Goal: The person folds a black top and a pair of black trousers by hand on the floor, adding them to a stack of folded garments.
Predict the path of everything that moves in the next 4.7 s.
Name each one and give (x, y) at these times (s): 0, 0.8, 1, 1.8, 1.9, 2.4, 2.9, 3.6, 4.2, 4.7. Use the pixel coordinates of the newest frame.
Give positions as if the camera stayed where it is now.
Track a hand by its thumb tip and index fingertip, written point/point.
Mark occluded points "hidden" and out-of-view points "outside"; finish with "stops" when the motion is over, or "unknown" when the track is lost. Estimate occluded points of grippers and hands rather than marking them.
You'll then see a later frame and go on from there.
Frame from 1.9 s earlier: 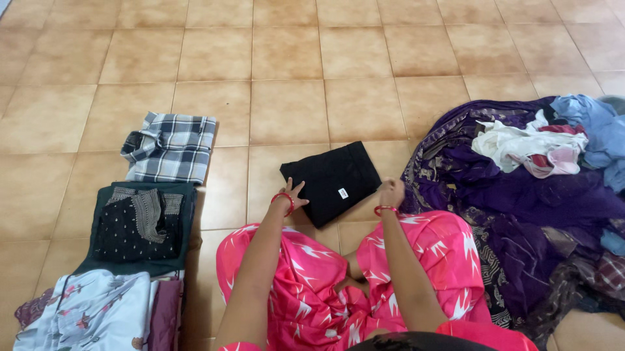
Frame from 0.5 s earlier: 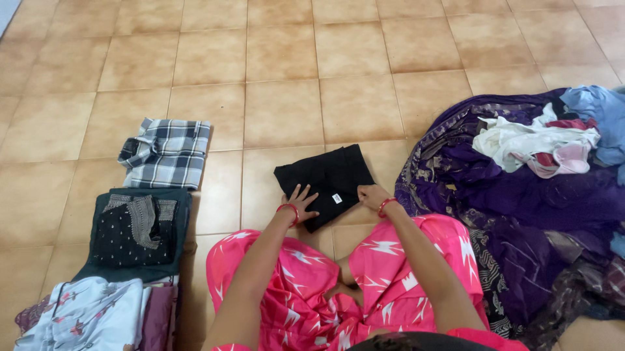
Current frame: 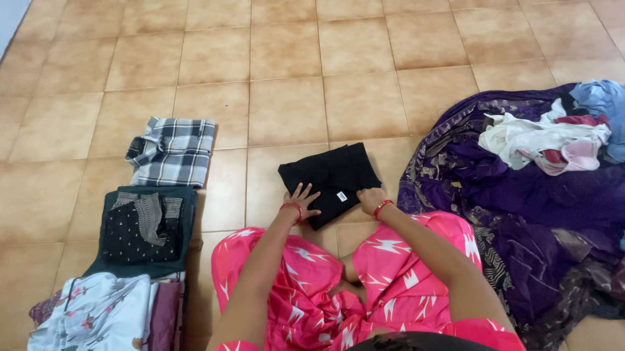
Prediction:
folded black trousers: (330, 183) (330, 183) (330, 183) (328, 183) (328, 184) (329, 189) (335, 192) (331, 208) (324, 210) (322, 207)
left hand: (320, 214)/(319, 193) (323, 212)/(322, 188) (323, 208)/(319, 187) (309, 200)/(295, 180) (309, 200)/(295, 181) (301, 199)/(296, 182) (297, 178)/(313, 174) (304, 198)/(292, 195) (287, 210)/(286, 214) (286, 204)/(262, 202)
right hand: (364, 202)/(361, 197) (533, 204)/(530, 202) (602, 247)/(600, 246) (363, 173)/(373, 178) (367, 168)/(378, 174) (355, 187)/(356, 190) (323, 174)/(332, 163) (358, 196)/(373, 189) (348, 209)/(364, 202) (339, 208)/(339, 209)

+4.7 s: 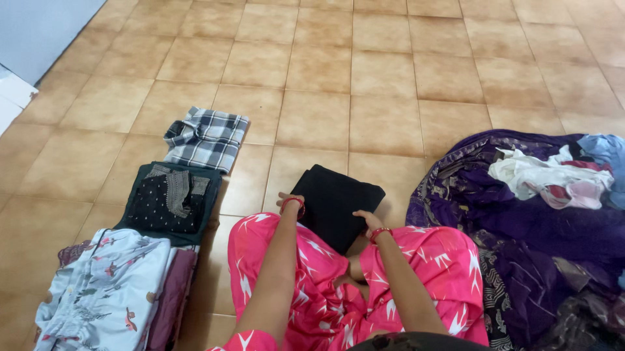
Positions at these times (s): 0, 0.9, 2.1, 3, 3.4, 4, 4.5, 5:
folded black trousers: (335, 205) (346, 199) (238, 218) (204, 221) (89, 250) (118, 271) (124, 275) (124, 275)
left hand: (301, 198)/(279, 194) (316, 189)/(314, 187) (200, 236)/(205, 220) (142, 237)/(163, 224) (9, 287)/(11, 280) (58, 308)/(47, 302) (35, 274)/(5, 273) (91, 260)/(61, 253)
right hand: (351, 208)/(350, 211) (365, 201)/(358, 200) (260, 190)/(269, 170) (241, 218)/(235, 208) (150, 226)/(144, 206) (159, 238)/(154, 229) (91, 312)/(77, 280) (151, 265)/(157, 229)

